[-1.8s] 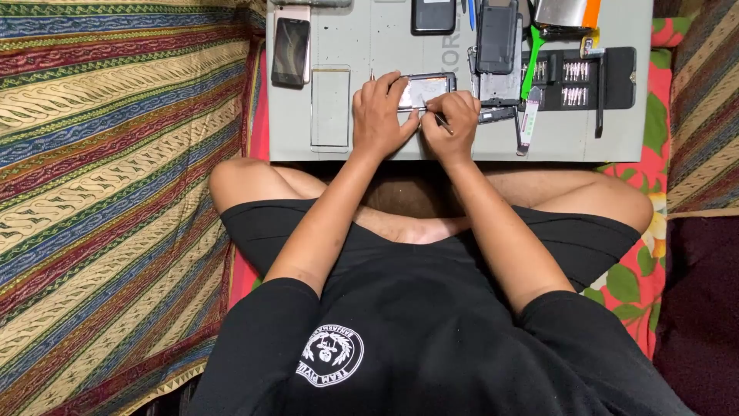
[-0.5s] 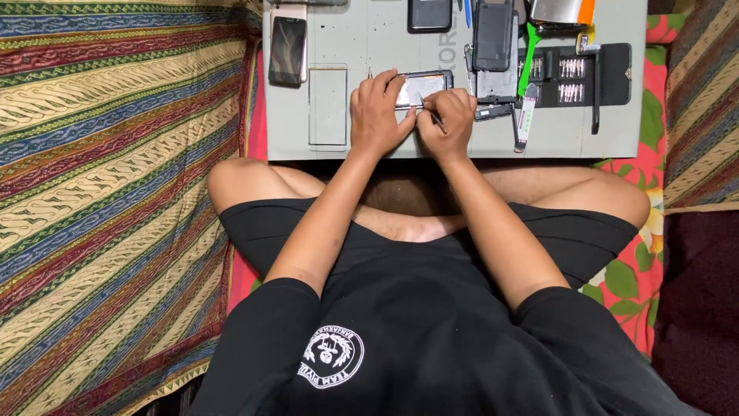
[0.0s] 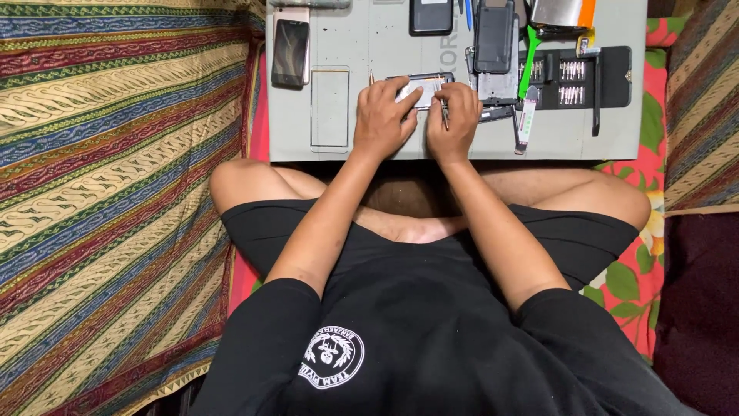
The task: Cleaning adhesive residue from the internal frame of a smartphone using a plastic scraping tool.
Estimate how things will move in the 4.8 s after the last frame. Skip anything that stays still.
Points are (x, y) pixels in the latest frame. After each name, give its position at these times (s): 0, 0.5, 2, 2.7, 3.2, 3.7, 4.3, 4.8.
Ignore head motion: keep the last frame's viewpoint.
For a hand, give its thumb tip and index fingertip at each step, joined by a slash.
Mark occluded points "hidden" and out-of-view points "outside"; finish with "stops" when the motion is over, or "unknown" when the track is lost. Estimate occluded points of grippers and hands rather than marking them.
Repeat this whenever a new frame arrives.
right hand: (435, 103)/(436, 95) (429, 100)/(430, 102) (422, 107)/(426, 112) (423, 103)/(428, 114) (425, 110)/(429, 107) stops

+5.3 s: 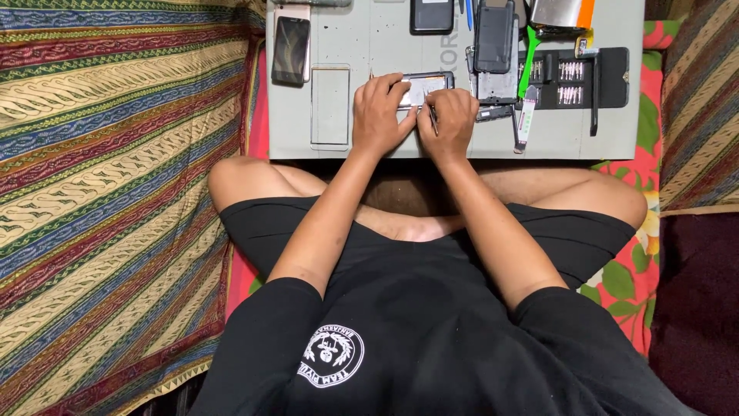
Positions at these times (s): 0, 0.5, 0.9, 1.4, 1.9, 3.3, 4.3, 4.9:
green plastic scraper: (529, 61) (529, 61) (529, 61) (529, 61) (532, 66) (446, 103) (439, 107) (440, 105)
metal tweezers: (433, 117) (455, 85) (455, 81) stops
right hand: (425, 107)/(426, 101) (442, 74)/(447, 68) (427, 82)/(450, 54) (504, 67)/(515, 53) (540, 62)/(542, 62) (445, 107)/(435, 97) (429, 106)/(431, 105) (433, 105)/(430, 101)

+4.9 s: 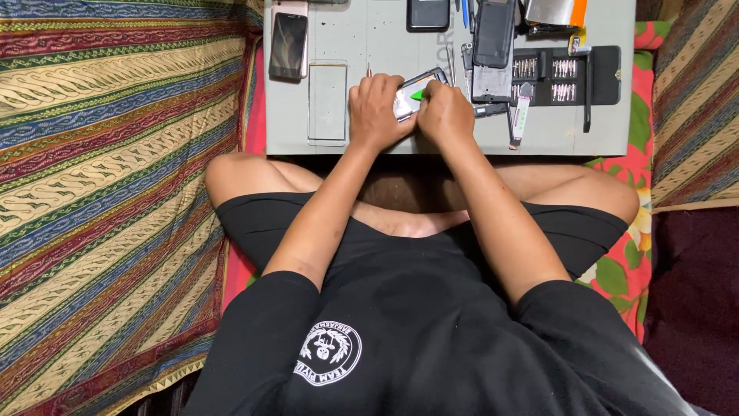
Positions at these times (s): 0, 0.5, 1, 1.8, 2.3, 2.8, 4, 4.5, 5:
green plastic scraper: (439, 103) (439, 103) (440, 106) (472, 101) (439, 112) (442, 104) (454, 114) (465, 123) (464, 122)
right hand: (432, 103)/(429, 99) (430, 102)/(428, 98) (432, 106)/(431, 102) (471, 91)/(465, 91) (436, 116)/(440, 109) (439, 109)/(443, 115) (455, 85)/(440, 103) (478, 88)/(452, 110) (451, 112)/(448, 127)

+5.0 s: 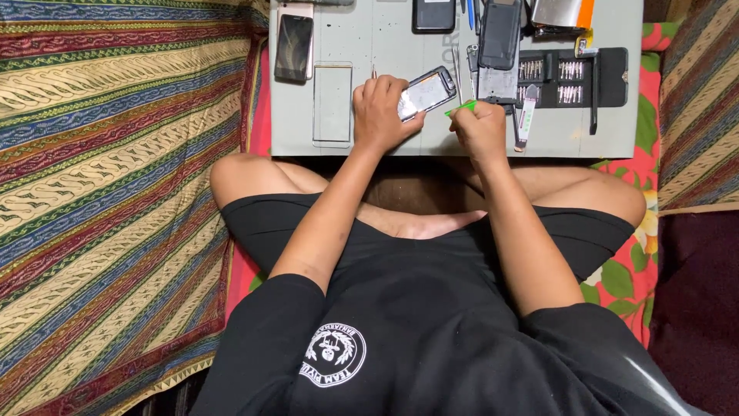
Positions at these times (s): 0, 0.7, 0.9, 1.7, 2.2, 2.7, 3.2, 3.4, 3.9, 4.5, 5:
green plastic scraper: (466, 121) (461, 122) (460, 122) (465, 130) (466, 128) (447, 124) stops
left hand: (423, 114)/(406, 86) (421, 110)/(405, 82) (419, 111)/(405, 82) (419, 111)/(405, 82) (420, 111)/(406, 82) (422, 110)/(417, 101) (423, 111)/(417, 114) (422, 111)/(415, 114) (415, 103)/(409, 107) (420, 107)/(414, 110) (422, 111)/(414, 112)
right hand: (453, 111)/(450, 126) (472, 88)/(450, 92) (464, 104)/(453, 108) (474, 105)/(459, 126) (446, 116)/(450, 130) (430, 122)/(435, 128) (423, 128)/(430, 133) (425, 123)/(428, 129) (430, 120)/(430, 125) (421, 128)/(429, 135) (424, 119)/(430, 133)

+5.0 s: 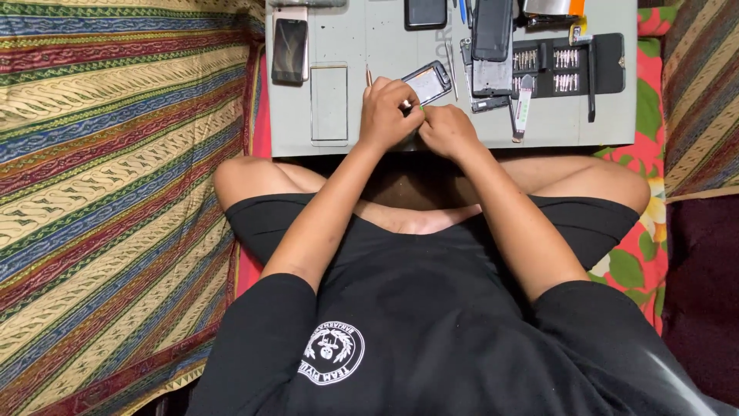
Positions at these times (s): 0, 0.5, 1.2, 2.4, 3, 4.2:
green plastic scraper: (442, 123) (443, 120) (450, 117) (451, 119) (451, 122) (442, 107)
copper-colored screwdriver: (369, 91) (362, 92) (352, 92) stops
left hand: (420, 108)/(412, 109) (422, 108)/(414, 110) (421, 103)/(418, 102) (426, 111)/(422, 107) (428, 110)/(418, 115) (415, 115)/(398, 83)
right hand: (422, 116)/(429, 130) (419, 110)/(428, 124) (434, 114)/(432, 120) (436, 117)/(437, 124) (436, 121)/(438, 125) (433, 106)/(441, 89)

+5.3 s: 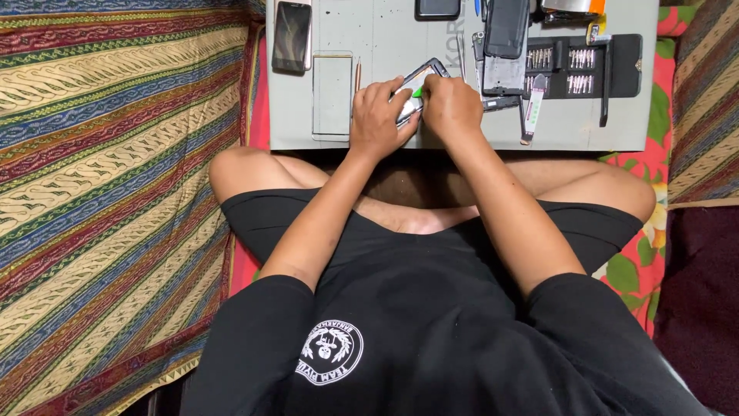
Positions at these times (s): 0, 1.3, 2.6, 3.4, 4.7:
left hand: (419, 112)/(410, 91) (413, 111)/(408, 85) stops

